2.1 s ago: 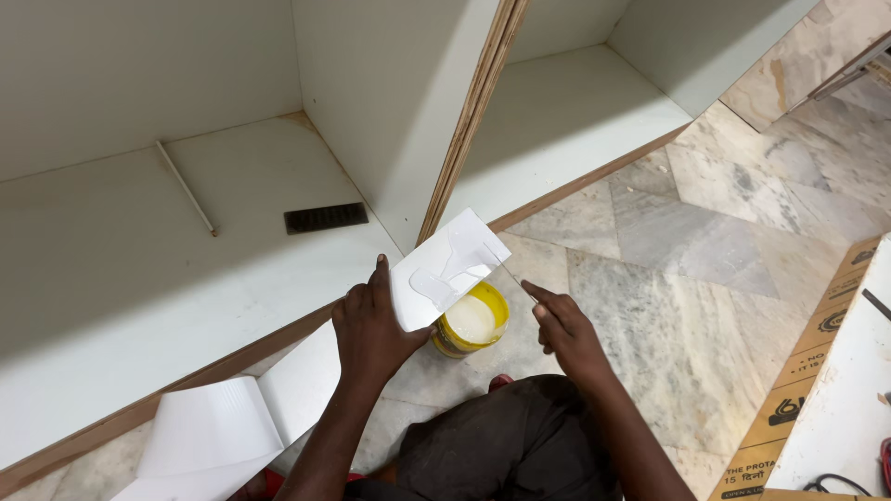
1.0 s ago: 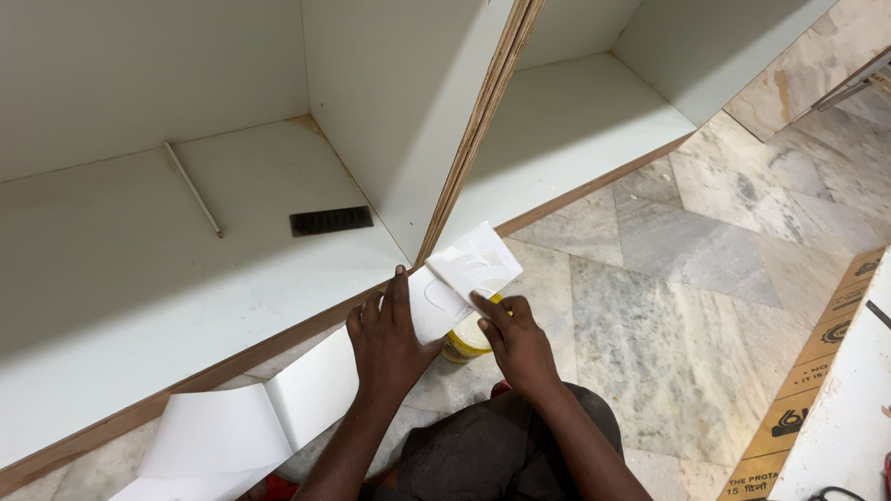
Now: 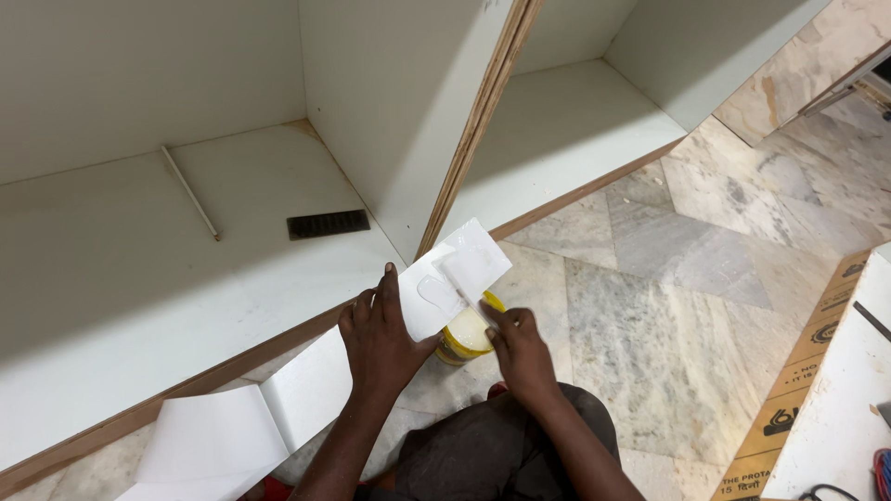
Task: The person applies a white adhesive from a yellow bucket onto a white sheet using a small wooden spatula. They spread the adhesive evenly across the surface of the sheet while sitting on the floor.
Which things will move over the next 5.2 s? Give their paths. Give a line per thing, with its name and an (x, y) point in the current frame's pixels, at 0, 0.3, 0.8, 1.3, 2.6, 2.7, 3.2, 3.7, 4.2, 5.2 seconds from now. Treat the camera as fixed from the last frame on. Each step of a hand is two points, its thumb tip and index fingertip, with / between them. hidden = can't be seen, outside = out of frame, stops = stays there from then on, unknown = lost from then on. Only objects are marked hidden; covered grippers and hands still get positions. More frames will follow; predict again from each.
small wooden spatula: (468, 295) (495, 278) (448, 292) (478, 273) (520, 274) (511, 280) (475, 293) (446, 297) (516, 313) (524, 319)
right hand: (488, 333)/(484, 304) (507, 311)/(506, 285) (472, 328)/(463, 302) (501, 304)/(491, 279) (533, 311)/(528, 282) (522, 319)/(519, 289) (493, 330)/(486, 300) (469, 333)/(456, 304) (510, 349)/(496, 333) (527, 335)/(507, 325)

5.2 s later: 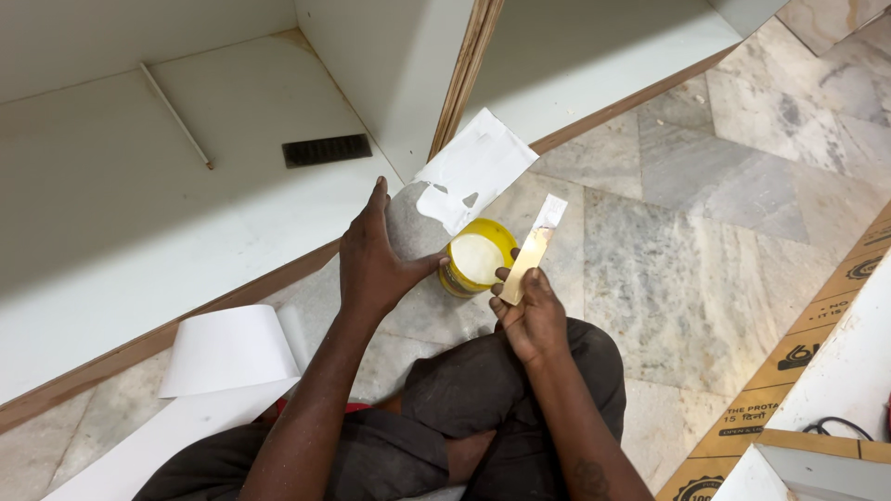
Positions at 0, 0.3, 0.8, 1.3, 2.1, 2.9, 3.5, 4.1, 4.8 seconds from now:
long white sheet strip with peeling film: (411, 223) (423, 225) (441, 228) (395, 253) (397, 243) stops
small wooden spatula: (533, 249) (544, 258) (510, 245) (498, 231) (493, 214) (449, 204) (515, 188) (505, 178) (525, 187)
left hand: (448, 264)/(376, 181) (455, 264)/(390, 182) (468, 270)/(413, 182) (388, 325)/(350, 233) (401, 299)/(348, 220) stops
right hand: (535, 267)/(514, 256) (541, 283)/(523, 265) (474, 273)/(471, 254) (464, 262)/(460, 245) (508, 257)/(505, 221) (467, 249)/(461, 215) (529, 227)/(526, 200) (522, 220)/(512, 192) (541, 227)/(539, 199)

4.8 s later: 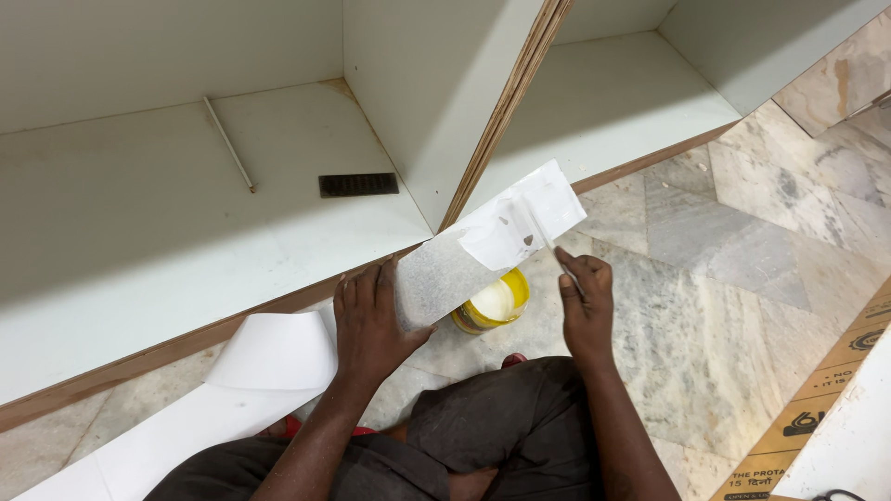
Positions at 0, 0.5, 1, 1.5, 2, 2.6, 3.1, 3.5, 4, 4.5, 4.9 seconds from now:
small wooden spatula: (546, 239) (541, 247) (522, 291) (497, 257) (488, 269) (476, 292) (529, 261) (516, 312) (510, 316) (519, 269) (450, 297)
left hand: (430, 332)/(387, 259) (430, 331)/(387, 257) (429, 328)/(385, 253) (429, 328)/(386, 254) (431, 326)/(385, 253) (431, 320)/(381, 249) (433, 322)/(383, 250) (433, 321)/(382, 249) (432, 319)/(378, 245) (435, 320)/(383, 247) (437, 324)/(369, 247)
right hand: (560, 276)/(558, 251) (559, 287)/(553, 264) (536, 325)/(527, 299) (519, 303)/(510, 275) (502, 314)/(494, 287) (481, 342)/(480, 310) (532, 315)/(534, 275) (529, 358)/(526, 325) (535, 345)/(518, 334) (521, 313)/(529, 280) (465, 342)/(462, 309)

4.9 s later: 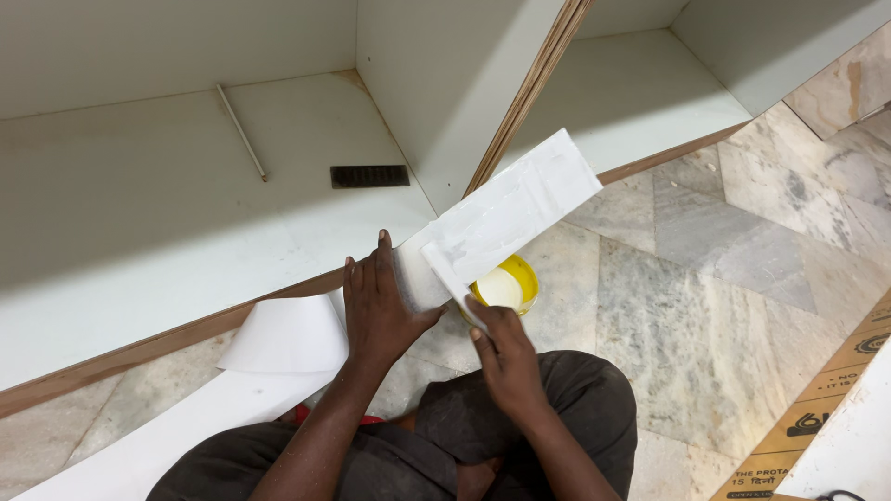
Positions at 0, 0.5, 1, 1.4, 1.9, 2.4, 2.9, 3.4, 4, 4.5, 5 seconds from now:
small wooden spatula: (458, 287) (460, 253) (505, 252) (563, 228) (469, 288) (504, 282) (589, 217) (491, 292) (612, 229) (522, 287) (607, 286)
right hand: (471, 331)/(469, 298) (481, 298)/(474, 268) (522, 302)/(514, 268) (576, 272)/(571, 242) (502, 330)/(485, 301) (526, 326)/(516, 296) (586, 264)/(596, 234) (493, 346)/(501, 301) (595, 281)/(615, 242) (527, 341)/(528, 299) (619, 326)/(613, 306)

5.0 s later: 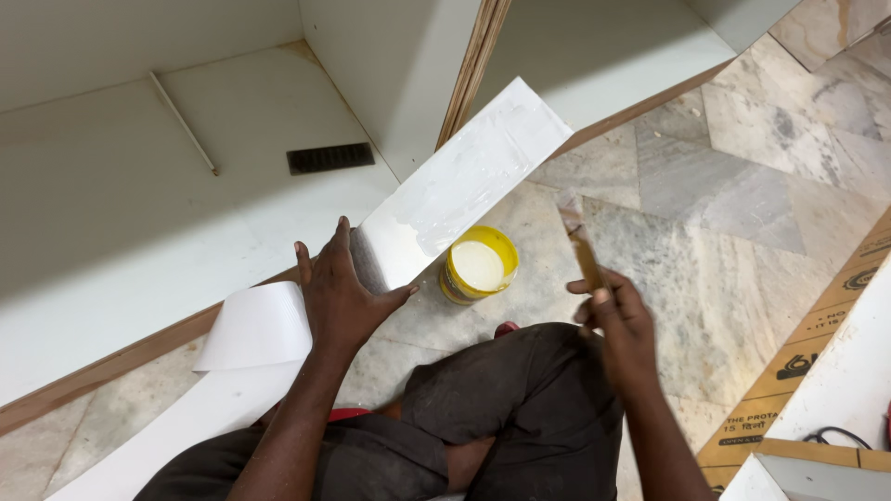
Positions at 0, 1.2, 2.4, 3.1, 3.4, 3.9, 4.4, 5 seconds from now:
long white sheet strip with peeling film: (384, 250) (442, 256) (450, 259) (438, 239) stops
small wooden spatula: (582, 250) (516, 276) (497, 267) (536, 268) (529, 265) (535, 261) (526, 271) (525, 261)
left hand: (415, 292)/(338, 220) (463, 290)/(413, 223) (448, 306)/(431, 231) (442, 281)/(417, 211) stops
right hand: (596, 292)/(590, 271) (537, 283)/(538, 278) (516, 275)/(510, 272) (569, 273)/(559, 277) (568, 273)/(552, 271) (571, 284)/(563, 272) (566, 275)/(550, 270) (559, 272)/(542, 269)

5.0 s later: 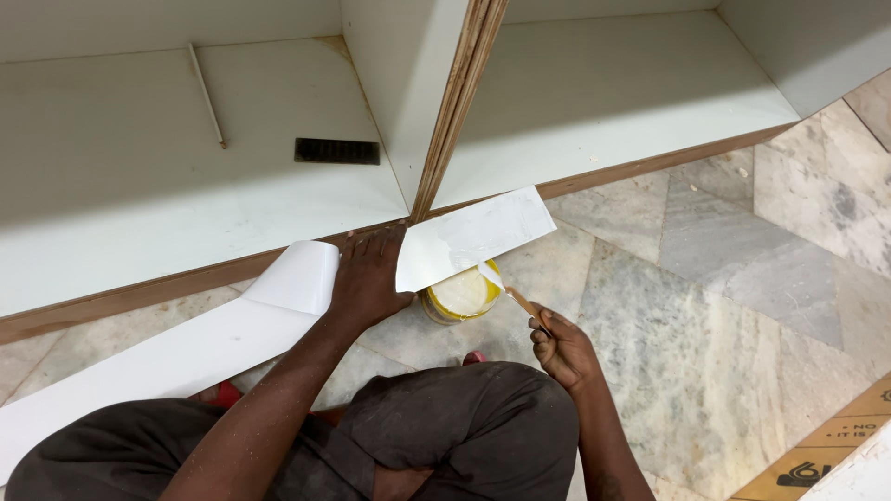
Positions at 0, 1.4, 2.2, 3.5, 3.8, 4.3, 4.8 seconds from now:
long white sheet strip with peeling film: (418, 257) (376, 282) (312, 311) (203, 360) (203, 360) (226, 353) (224, 328)
small wooden spatula: (515, 295) (483, 281) (434, 292) stops
left hand: (410, 300)/(398, 224) (355, 304)/(355, 250) (282, 289)/(281, 265) (64, 392)/(4, 341) (238, 359)/(227, 281) (79, 466)/(72, 377) (49, 410)/(54, 335)
right hand: (547, 313)/(532, 306) (504, 305)/(497, 285) (453, 342)/(441, 312) stops

